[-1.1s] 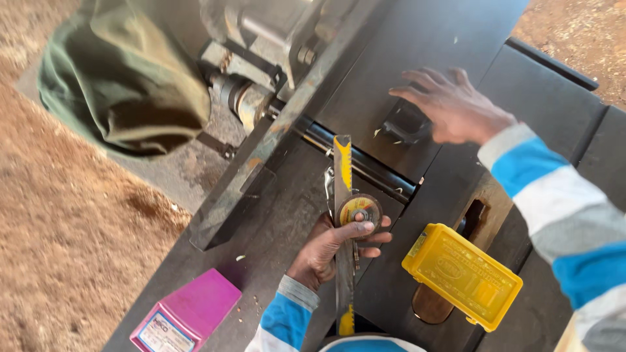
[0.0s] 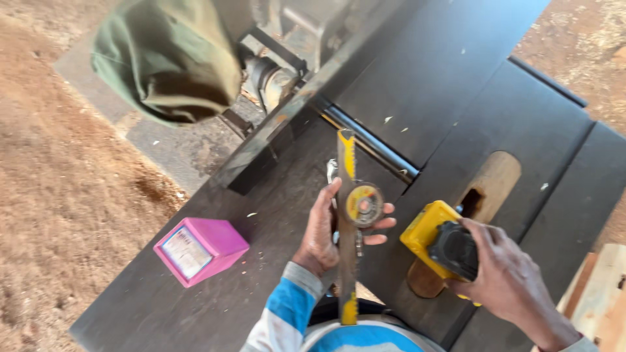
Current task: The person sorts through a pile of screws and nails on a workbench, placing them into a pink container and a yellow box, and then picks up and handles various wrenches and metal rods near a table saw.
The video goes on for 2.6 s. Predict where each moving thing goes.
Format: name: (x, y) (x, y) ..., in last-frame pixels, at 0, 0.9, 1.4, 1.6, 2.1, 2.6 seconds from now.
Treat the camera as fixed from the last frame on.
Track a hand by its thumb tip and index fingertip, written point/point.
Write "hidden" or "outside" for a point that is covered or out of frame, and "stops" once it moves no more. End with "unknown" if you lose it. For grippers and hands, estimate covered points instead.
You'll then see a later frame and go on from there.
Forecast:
black battery pack: (457, 250) (456, 249) (475, 258) stops
bundle of yellow saw blade, cutting disc and wrenches: (350, 215) (349, 219) (347, 223) (358, 222) (357, 229) (348, 215)
left hand: (333, 177)/(378, 190) (339, 188)/(373, 198) (341, 190)/(377, 203) (352, 188)/(385, 203) (347, 191)/(383, 207) (336, 183)/(373, 194)
right hand: (442, 281)/(464, 212) (440, 280)/(462, 207) (461, 254)/(488, 178) (459, 254)/(488, 177) (456, 261)/(485, 179) (450, 271)/(477, 185)

